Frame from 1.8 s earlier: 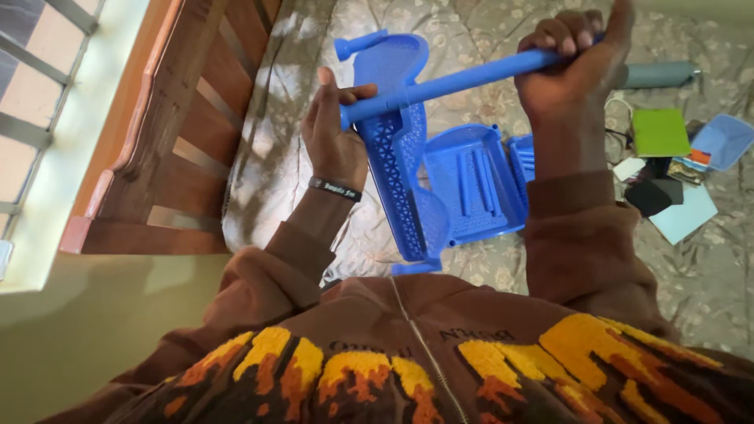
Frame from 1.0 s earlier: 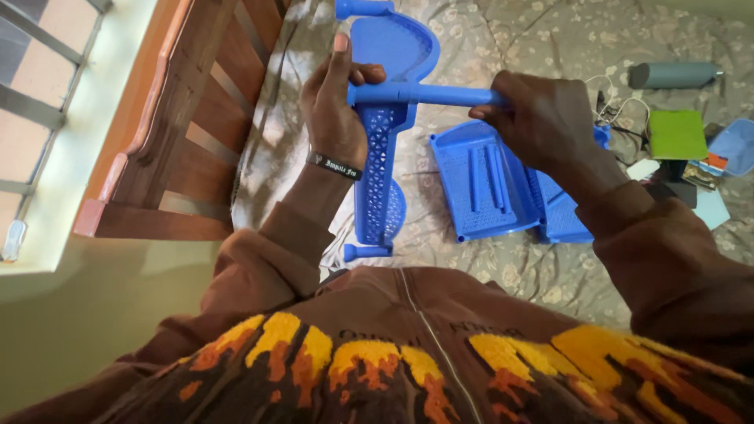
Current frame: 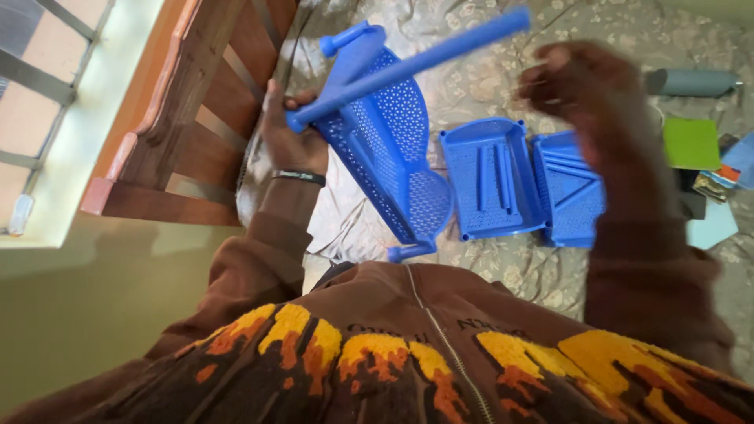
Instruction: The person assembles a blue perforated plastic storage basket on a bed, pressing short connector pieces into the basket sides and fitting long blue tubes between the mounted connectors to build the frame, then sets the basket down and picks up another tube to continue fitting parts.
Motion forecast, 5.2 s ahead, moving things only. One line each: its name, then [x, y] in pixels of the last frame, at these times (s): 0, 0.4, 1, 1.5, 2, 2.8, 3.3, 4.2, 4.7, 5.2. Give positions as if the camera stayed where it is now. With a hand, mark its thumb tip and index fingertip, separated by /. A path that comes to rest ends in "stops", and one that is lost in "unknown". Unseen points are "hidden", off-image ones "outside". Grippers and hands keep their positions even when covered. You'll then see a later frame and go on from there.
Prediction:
blue perforated plastic basket: [379, 144] [371, 147] [344, 169] [336, 177] stops
long blue plastic tube: [430, 57] [300, 55] [240, 169] [264, 204] stops
long blue plastic tube: [483, 178] [483, 178] [483, 178] [483, 178] [483, 178] [483, 178] [471, 187] [451, 175] [338, 207] [318, 198]
left hand: [266, 84]/[283, 106] [231, 122]/[249, 132] [252, 194]/[258, 189] [274, 211]/[273, 211] [336, 210]/[338, 207] [374, 195]/[394, 198] [388, 183]/[410, 184] [384, 198]/[394, 196] [301, 167]/[321, 179] [277, 163]/[304, 178]
right hand: [546, 71]/[538, 72] [469, 169]/[465, 171] [399, 171]/[397, 160] [383, 186]/[387, 171] [402, 207]/[412, 193] [439, 209]/[441, 205] [458, 207]/[469, 203] [436, 205]/[441, 203] [387, 211]/[386, 211] [377, 207]/[380, 202]

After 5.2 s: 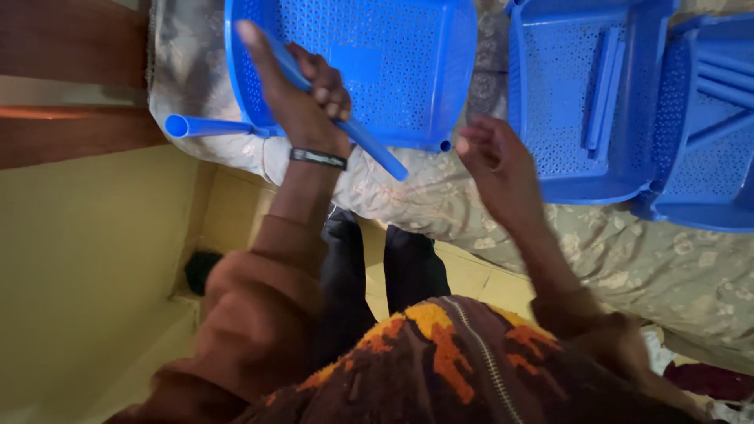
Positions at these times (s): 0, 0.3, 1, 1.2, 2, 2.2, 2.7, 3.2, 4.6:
blue perforated plastic basket: [353, 61] [353, 61] [353, 61] [353, 61] [353, 61] [366, 65] [331, 38] outside outside
long blue plastic tube: [212, 127] [212, 127] [212, 127] [212, 127] [212, 127] [229, 132] outside hidden hidden
long blue plastic tube: [333, 108] [396, 133] [476, 111] [502, 146] [505, 137] [488, 133] [483, 103] [529, 95] hidden
left hand: [241, 34]/[308, 74] [306, 65]/[325, 80] [433, 172]/[450, 189] [446, 176]/[452, 205] [426, 157]/[404, 149] [445, 177]/[401, 144] [440, 176]/[362, 140] [287, 55]/[287, 34] unknown
right hand: [461, 145]/[463, 132] [465, 154]/[453, 150] [444, 153]/[433, 154] [515, 115]/[502, 113] [488, 126]/[491, 113] [470, 125]/[472, 118] [452, 87]/[456, 91] [525, 13]/[508, 17] unknown

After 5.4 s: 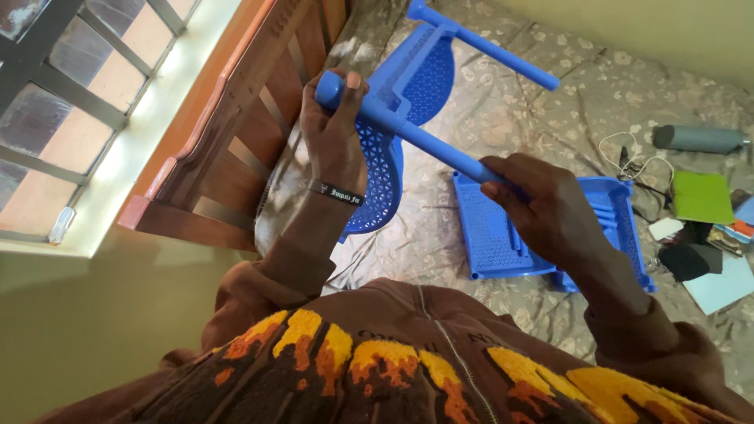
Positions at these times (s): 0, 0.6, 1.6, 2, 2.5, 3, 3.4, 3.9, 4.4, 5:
blue perforated plastic basket: [401, 106] [405, 120] [390, 132] [412, 157] [420, 213] [435, 206] [419, 205] [422, 210] [408, 202] [416, 202]
long blue plastic tube: [507, 58] [527, 76] [505, 59] [473, 35] [426, 108] [453, 81] [441, 96] [469, 108] [465, 107] [475, 95]
long blue plastic tube: [483, 173] [455, 186] [470, 164] [533, 109] [495, 113] [523, 106] [503, 107] [528, 145] [513, 156] [526, 138]
left hand: [354, 81]/[340, 74] [346, 80]/[340, 76] [333, 78]/[330, 78] [381, 107]/[377, 99] [401, 164]/[403, 136] [414, 151]/[420, 128] [401, 140]/[406, 124] [420, 153]/[430, 132] [415, 152]/[427, 132] [415, 148]/[423, 125]
right hand: [482, 190]/[481, 169] [472, 202]/[465, 200] [483, 188]/[492, 163] [574, 101]/[564, 99] [518, 105]/[508, 104] [524, 96]/[518, 95] [484, 133]/[511, 116] [474, 155]/[477, 132] [468, 164]/[471, 144] [503, 156]/[519, 129]

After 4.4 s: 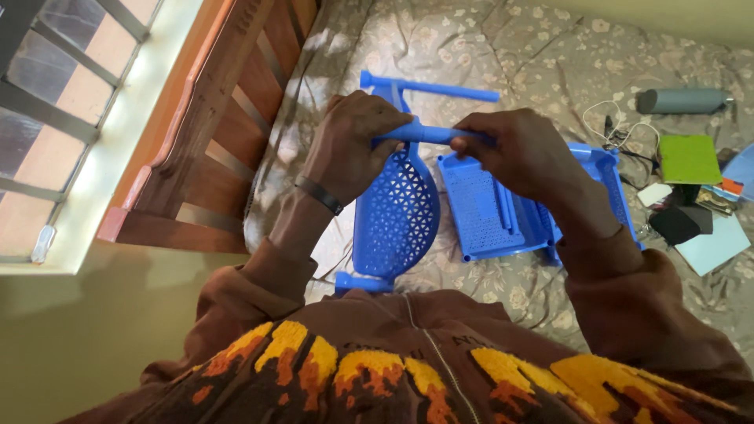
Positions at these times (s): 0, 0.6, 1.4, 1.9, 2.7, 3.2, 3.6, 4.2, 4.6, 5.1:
blue perforated plastic basket: [396, 194] [405, 194] [398, 197] [406, 195] [396, 191] [414, 201] [412, 210] [406, 208] stops
long blue plastic tube: [449, 91] [458, 78] [449, 90] [464, 74] [451, 75] [473, 75] [456, 91] [460, 82] [466, 79] [458, 83]
long blue plastic tube: [501, 139] [512, 120] [512, 125] [517, 120] [494, 116] [521, 130] [521, 113] [518, 115] [513, 120] [512, 117]
left hand: [398, 143]/[409, 121] [398, 138]/[405, 113] [396, 139]/[401, 113] [404, 149]/[408, 121] [380, 147]/[382, 120] [399, 160]/[403, 133] [397, 154]/[400, 123] [384, 150]/[386, 119] [385, 152]/[388, 119] [389, 156]/[391, 121]
right hand: [454, 151]/[457, 130] [490, 140]/[505, 111] [522, 146]/[540, 131] [705, 42]/[601, 58] [594, 82]/[562, 60] [564, 77]/[554, 133] [559, 69]/[541, 102] [519, 124]/[519, 102] [513, 131]/[509, 108] [514, 122]/[504, 108]

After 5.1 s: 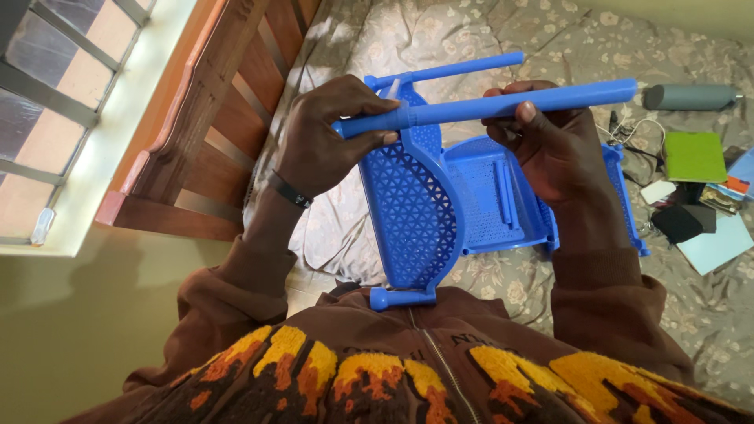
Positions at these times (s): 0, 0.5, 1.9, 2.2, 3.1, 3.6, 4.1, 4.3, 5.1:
blue perforated plastic basket: [410, 194] [410, 194] [403, 202] [410, 191] [416, 161] [406, 137] [404, 170] [412, 188] [383, 165]
long blue plastic tube: [468, 66] [460, 69] [415, 67] [411, 49] [476, 19] outside [436, 61] [426, 61] [395, 60]
long blue plastic tube: [522, 102] [524, 97] [489, 97] [494, 73] [533, 33] [498, 47] [498, 63] [502, 66] [304, 70]
left hand: [395, 143]/[396, 106] [395, 142]/[397, 108] [395, 145]/[398, 116] [393, 128]/[396, 101] [344, 42]/[331, 29] [281, 39]/[304, 77] [324, 62]/[324, 54] [376, 121]/[363, 95] [288, 131]/[287, 132]
right hand: [524, 108]/[514, 94] [529, 104]/[523, 76] [729, 1]/[591, 2] [634, 7]/[562, 10] [464, 38]/[451, 29] [448, 50]/[442, 62] [439, 68]/[439, 72] [452, 67]/[442, 74] [462, 180]/[455, 158]

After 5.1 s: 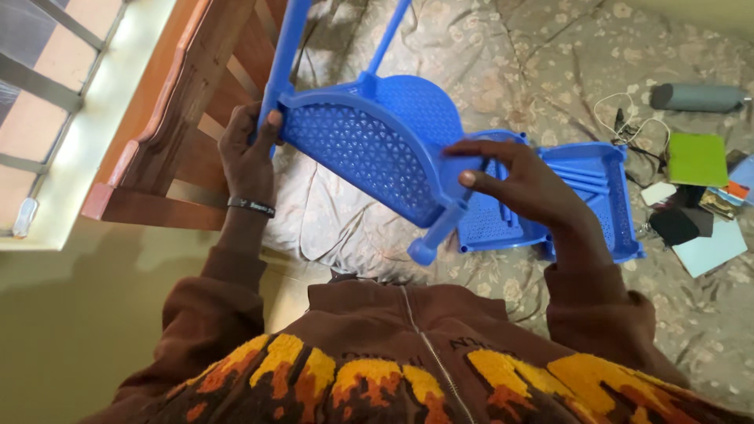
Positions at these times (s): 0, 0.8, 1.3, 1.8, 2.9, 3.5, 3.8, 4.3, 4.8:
blue perforated plastic basket: [375, 147] [356, 186] [373, 187] [363, 188] stops
long blue plastic tube: [390, 33] [383, 114] [438, 126] [433, 136] stops
long blue plastic tube: [289, 41] [268, 132] [311, 128] stops
long blue plastic tube: [497, 182] [497, 182] [497, 182] [497, 182] [497, 182] [503, 190] [491, 191] [468, 187] [401, 219]
left hand: [277, 112]/[275, 112] [298, 198]/[284, 194] [294, 231]/[290, 215] [329, 264]/[329, 233] [427, 233]/[431, 221] [434, 224]/[439, 215] [438, 222]/[442, 215] [428, 219]/[432, 211] [401, 228]/[399, 213]
right hand: [467, 168]/[459, 144] [374, 216]/[375, 211] [357, 222]/[356, 220] [367, 255]/[376, 225] [468, 241]/[465, 238] [490, 220]/[502, 223] [480, 222]/[492, 229] [462, 218]/[460, 219] [408, 207]/[409, 212]

